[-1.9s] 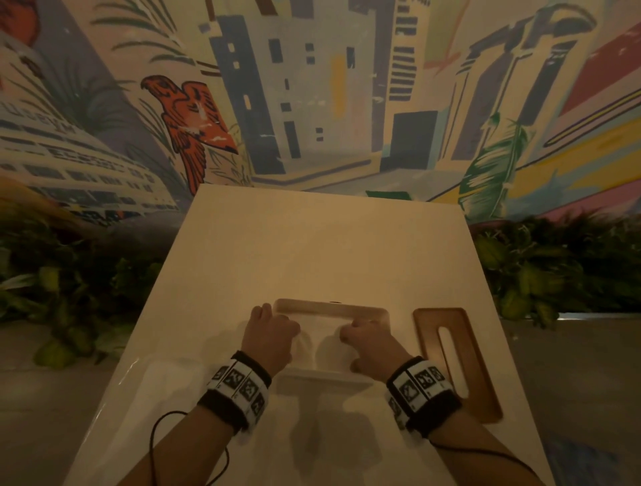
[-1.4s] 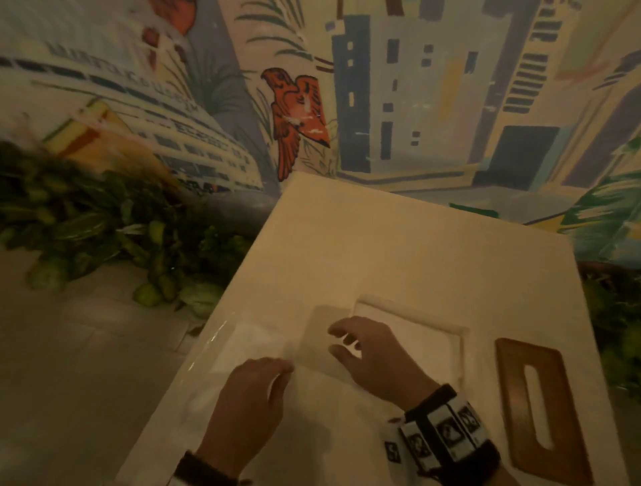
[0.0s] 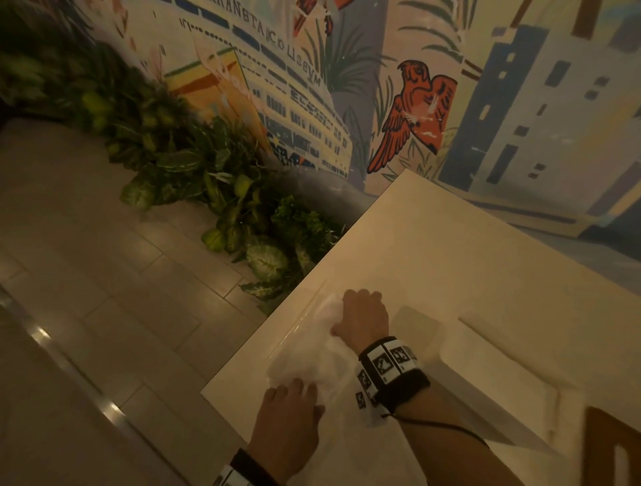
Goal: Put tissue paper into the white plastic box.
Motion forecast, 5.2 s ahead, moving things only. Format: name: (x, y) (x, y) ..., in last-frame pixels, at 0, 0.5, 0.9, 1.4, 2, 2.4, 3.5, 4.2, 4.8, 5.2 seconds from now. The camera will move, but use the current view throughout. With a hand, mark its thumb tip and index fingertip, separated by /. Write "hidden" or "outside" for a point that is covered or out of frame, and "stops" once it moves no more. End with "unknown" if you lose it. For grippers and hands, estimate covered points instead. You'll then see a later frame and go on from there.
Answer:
thin stack of white tissues: (309, 351) (313, 346) (312, 345) (315, 344) (325, 341) (365, 337) (542, 398) (488, 368) (494, 369) (488, 365)
left hand: (322, 402)/(316, 382) (323, 402)/(318, 382) (324, 402)/(318, 383) (325, 401)/(320, 382) (328, 374)/(283, 330) (356, 361)/(325, 304) (554, 415)/(551, 384) (483, 339)/(468, 319) (487, 333)/(471, 321) (492, 332)/(484, 331)
right hand: (336, 321)/(347, 301) (326, 327)/(343, 297) (322, 334)/(337, 302) (332, 320)/(341, 294) (341, 320)/(348, 298) (394, 323)/(395, 293) (613, 414)/(625, 387) (553, 395)/(566, 392) (569, 408)/(602, 387) (538, 385)/(561, 383)

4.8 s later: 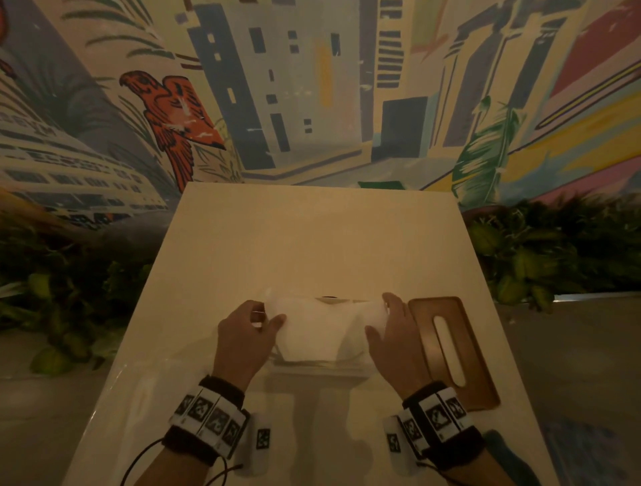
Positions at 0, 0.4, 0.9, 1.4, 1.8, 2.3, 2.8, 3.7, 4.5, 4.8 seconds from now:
thin stack of white tissues: (324, 329) (316, 328) (316, 327) (325, 328) (332, 333) (338, 328) (325, 329) (318, 335) (292, 349) (292, 349)
thick stack of white tissues: (155, 401) (155, 401) (155, 401) (155, 401) (155, 401) (155, 401) (155, 401) (155, 401) (155, 401) outside
left hand: (283, 313)/(269, 310) (282, 312)/(275, 315) (290, 320)/(284, 293) (286, 294)/(284, 316) (308, 320)/(303, 291) (296, 314)/(297, 315) (292, 323)/(276, 300) (295, 343)/(302, 312) outside outside
right hand: (371, 329)/(384, 294) (342, 327)/(362, 310) (344, 322)/(350, 325) (368, 320)/(365, 319) (382, 320)/(377, 318) (392, 323)/(388, 319) (368, 335)/(375, 322) (355, 354)/(340, 329) (149, 411)/(148, 392) (160, 404)/(163, 366)

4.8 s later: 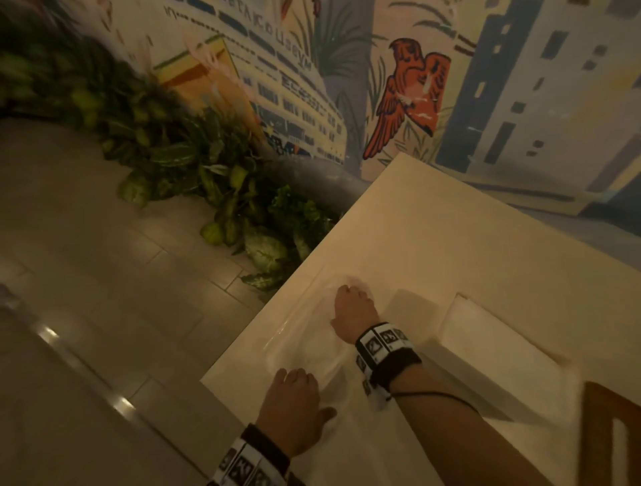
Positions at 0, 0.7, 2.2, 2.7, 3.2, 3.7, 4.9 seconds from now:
thick stack of white tissues: (316, 336) (308, 340) (338, 344) (549, 404) (597, 379) (589, 368) (577, 365)
left hand: (336, 405)/(312, 382) (330, 408)/(314, 381) (329, 364)/(337, 391) (393, 303)/(416, 324) (489, 335)/(484, 319) (492, 345)/(478, 291) (469, 342)/(468, 311)
right hand: (335, 316)/(344, 289) (330, 318)/(343, 291) (351, 324)/(352, 295) (541, 404)/(534, 395) (625, 405)/(604, 389) (562, 401)/(564, 381) (532, 392)/(535, 359)

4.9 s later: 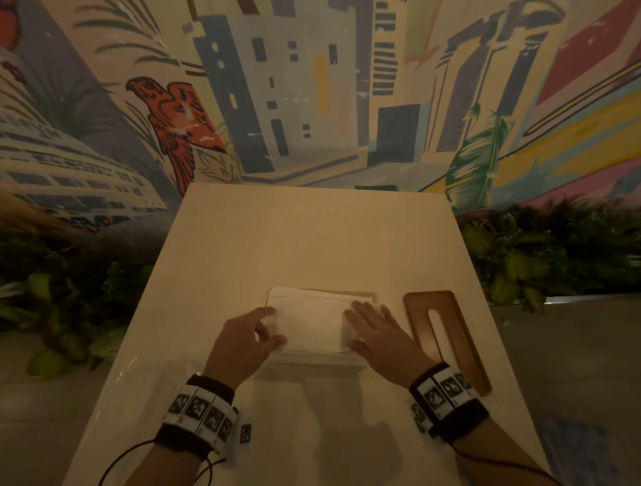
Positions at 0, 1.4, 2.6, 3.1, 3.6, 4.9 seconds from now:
left hand: (285, 334)/(276, 307) (303, 344)/(310, 321) (296, 323)/(299, 322) (291, 317)/(289, 306) (284, 313)/(283, 316) (282, 319)/(267, 307)
right hand: (350, 340)/(346, 311) (347, 353)/(346, 331) (347, 329)/(347, 329) (363, 315)/(361, 310) (363, 316)/(367, 320) (350, 350)/(357, 318)

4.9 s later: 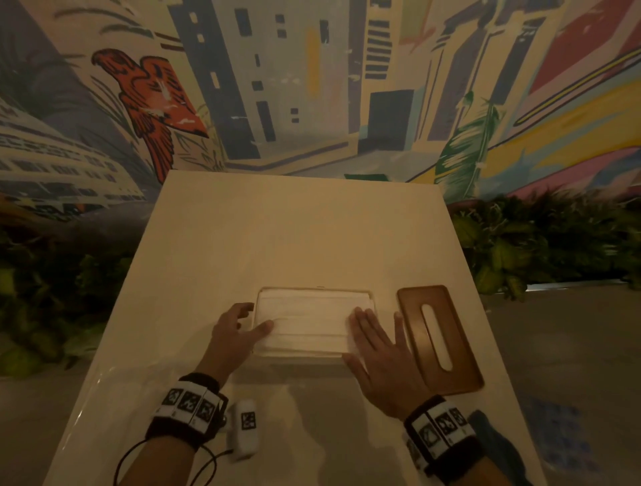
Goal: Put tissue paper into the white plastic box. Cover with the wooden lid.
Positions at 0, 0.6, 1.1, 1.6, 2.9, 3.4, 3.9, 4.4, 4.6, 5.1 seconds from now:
wooden lid with slot: (439, 339) (437, 338) (449, 333) (474, 324) (318, 323) (318, 322) (317, 324) (318, 331) (316, 335) (304, 339)
white plastic box: (314, 327) (314, 327) (314, 327) (314, 327) (314, 327) (314, 327) (318, 363) stops
left hand: (274, 321)/(257, 308) (243, 328)/(231, 313) (244, 347)/(234, 331) (241, 367)/(232, 354) (286, 363)/(283, 271) (287, 364)/(281, 274) (287, 365)/(281, 279) (288, 366)/(280, 281) (291, 369)/(273, 276) (315, 349)/(267, 281)
right hand: (346, 353)/(352, 318) (452, 338)/(464, 347) unknown

